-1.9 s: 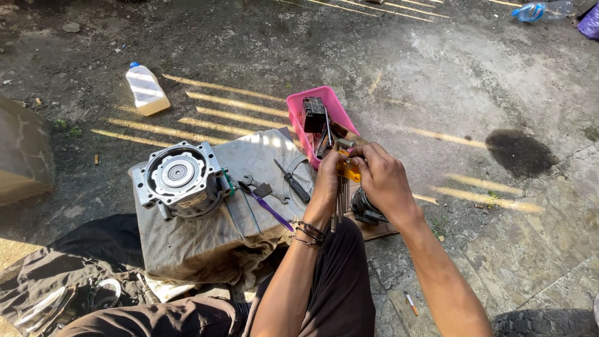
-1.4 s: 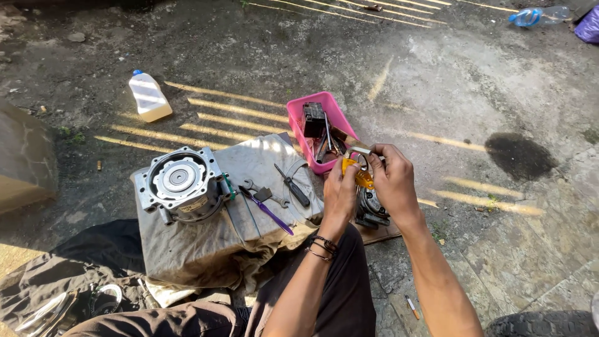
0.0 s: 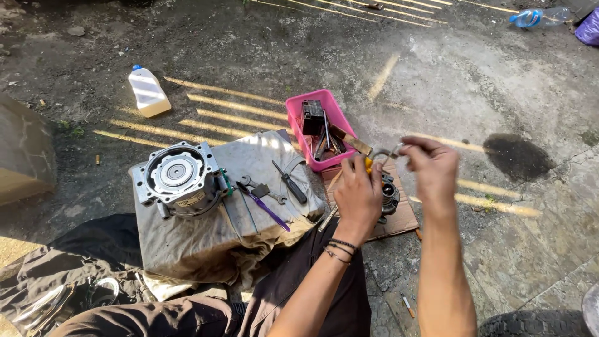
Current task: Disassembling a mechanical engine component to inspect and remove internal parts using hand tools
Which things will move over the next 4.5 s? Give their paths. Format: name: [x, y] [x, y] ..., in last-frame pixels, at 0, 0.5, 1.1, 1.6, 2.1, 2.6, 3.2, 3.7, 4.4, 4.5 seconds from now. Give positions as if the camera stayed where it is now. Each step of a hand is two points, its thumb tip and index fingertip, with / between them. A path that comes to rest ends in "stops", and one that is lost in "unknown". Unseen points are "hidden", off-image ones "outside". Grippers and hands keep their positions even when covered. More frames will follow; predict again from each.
hex key set in orange holder: [367, 165] [367, 159] [285, 138] [277, 150] [264, 151] stops
single silver hex key: [387, 154] [489, 94] [374, 184] [364, 214] [338, 188] [277, 178] [247, 213] [240, 241] stops
round metal compressor housing with rotor: [179, 178] [179, 178] [179, 178] [179, 178] [179, 178] [208, 172] [194, 207] [195, 224] [205, 228] [204, 228]
left hand: [379, 165]/[367, 160] [361, 145]/[369, 153] [281, 128]/[278, 139] [269, 145]/[257, 153] [229, 185]/[218, 171] [197, 174]/[171, 157] [179, 212]/[156, 190] [184, 234]/[156, 221] [195, 245]/[171, 226] [195, 245]/[172, 227]
right hand: [403, 148]/[404, 140] [508, 99]/[499, 83] [410, 189]/[402, 178] [368, 222]/[368, 208] [342, 200]/[344, 187] [281, 188]/[286, 173] [262, 224]/[263, 221] [243, 250]/[237, 251] [237, 243]/[236, 235] [239, 240]/[236, 232]

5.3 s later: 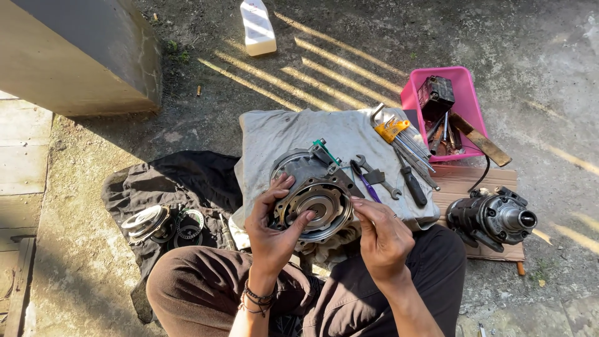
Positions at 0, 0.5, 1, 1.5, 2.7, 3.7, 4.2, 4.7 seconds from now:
single silver hex key: [352, 198] [352, 208] [351, 204] [350, 212] [347, 220] [334, 206] [338, 201] hidden
round metal compressor housing with rotor: [314, 198] [313, 200] [315, 201] [309, 200] [307, 200] [313, 203] [314, 208] [312, 212]
left hand: [314, 215]/[288, 196] [315, 225]/[289, 210] [320, 228]/[298, 214] [313, 226]/[292, 214] [300, 217]/[272, 199] [315, 211]/[299, 186] [319, 214]/[302, 188] [309, 197]/[301, 184]
right hand: [354, 208]/[355, 204] [355, 219]/[359, 219] [359, 218]/[360, 215] [355, 228]/[361, 228] [339, 219]/[343, 213] [340, 214]/[340, 202] [348, 213]/[346, 198] [334, 206]/[334, 209]

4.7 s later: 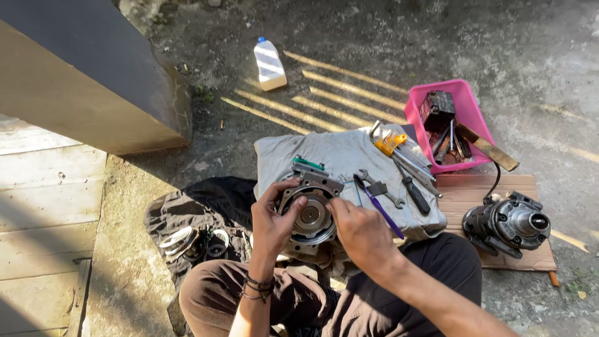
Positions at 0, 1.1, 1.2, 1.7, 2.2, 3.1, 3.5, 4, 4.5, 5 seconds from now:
single silver hex key: hidden hidden hidden hidden hidden [325, 206] [335, 214] [331, 214] [338, 211] [322, 201]
round metal compressor housing with rotor: [308, 209] [298, 171] [297, 170] [298, 169] [303, 175] [308, 176] stops
left hand: [307, 197]/[300, 187] [295, 157]/[290, 142] [294, 156]/[288, 141] [295, 155]/[288, 138] [304, 160]/[297, 142] stops
right hand: [332, 205]/[333, 208] [330, 177]/[334, 182] [328, 176]/[332, 180] [327, 177]/[330, 178] [329, 176]/[333, 183] [324, 211]/[324, 210] [322, 202]/[327, 207] [323, 203]/[326, 204] [325, 201]/[326, 206] [326, 208]/[327, 206]

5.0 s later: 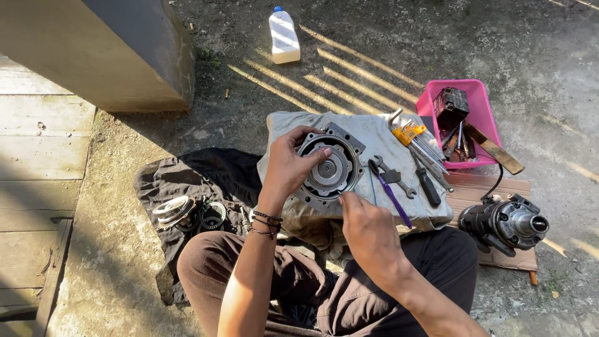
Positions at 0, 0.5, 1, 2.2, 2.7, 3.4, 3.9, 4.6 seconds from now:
single silver hex key: [341, 197] hidden hidden [358, 217] [407, 187] hidden hidden hidden
left hand: [329, 154]/[322, 135] [328, 153]/[320, 132] [326, 154]/[317, 132] [329, 164]/[317, 144] [281, 139]/[322, 144] [279, 136]/[320, 142] [279, 134]/[318, 139] [294, 135]/[318, 139]
right hand: [344, 205]/[346, 203] [343, 192]/[342, 198] [341, 187]/[336, 188] [351, 207]/[346, 205] [405, 198]/[396, 191] [355, 192]/[354, 171] [309, 197]/[328, 153] [309, 196]/[327, 148]

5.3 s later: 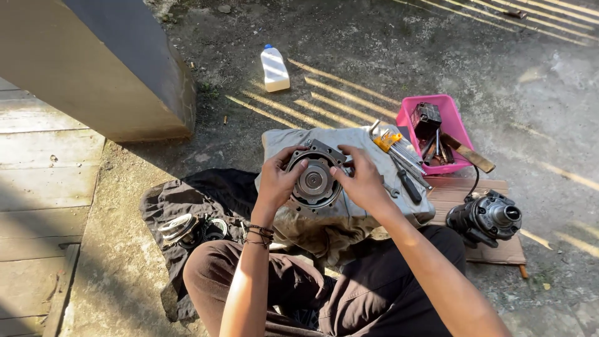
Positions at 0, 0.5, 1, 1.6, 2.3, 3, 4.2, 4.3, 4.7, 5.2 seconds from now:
round metal compressor housing with rotor: [314, 178] [316, 191] [313, 194] [310, 191] [310, 187] [307, 176] [299, 176] [302, 175] [309, 181] [309, 181]
left hand: [307, 162]/[308, 148] [310, 183]/[313, 164] [305, 185]/[310, 167] [290, 197]/[283, 172] [291, 197]/[282, 195] [284, 169]/[277, 174] [315, 204]/[276, 158] [315, 204]/[278, 159] [318, 212]/[286, 158] [317, 211]/[288, 157]
right hand: [334, 170]/[340, 148] [335, 189]/[337, 169] [329, 190]/[332, 171] [325, 182]/[329, 172] [325, 179]/[331, 169] [324, 166]/[333, 165] [317, 189]/[302, 155] [311, 191]/[305, 155] [319, 202]/[312, 159] [319, 197]/[312, 158]

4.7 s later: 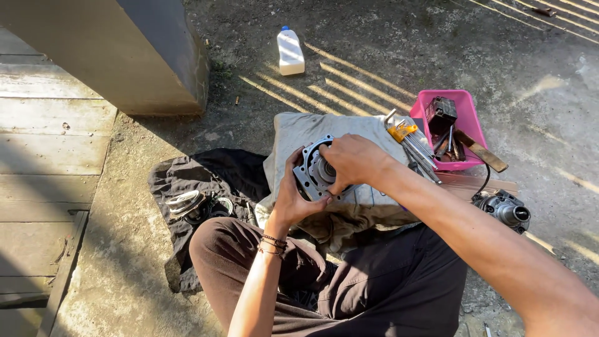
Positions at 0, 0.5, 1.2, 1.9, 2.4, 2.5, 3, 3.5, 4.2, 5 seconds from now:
right hand: [332, 192]/[328, 149] [332, 187]/[327, 148] [333, 187]/[323, 147] [348, 189]/[328, 161] [338, 193]/[332, 157] [339, 181]/[323, 161] [346, 190]/[326, 168] [328, 190]/[337, 179] [335, 177]/[325, 159] [331, 179]/[330, 159]

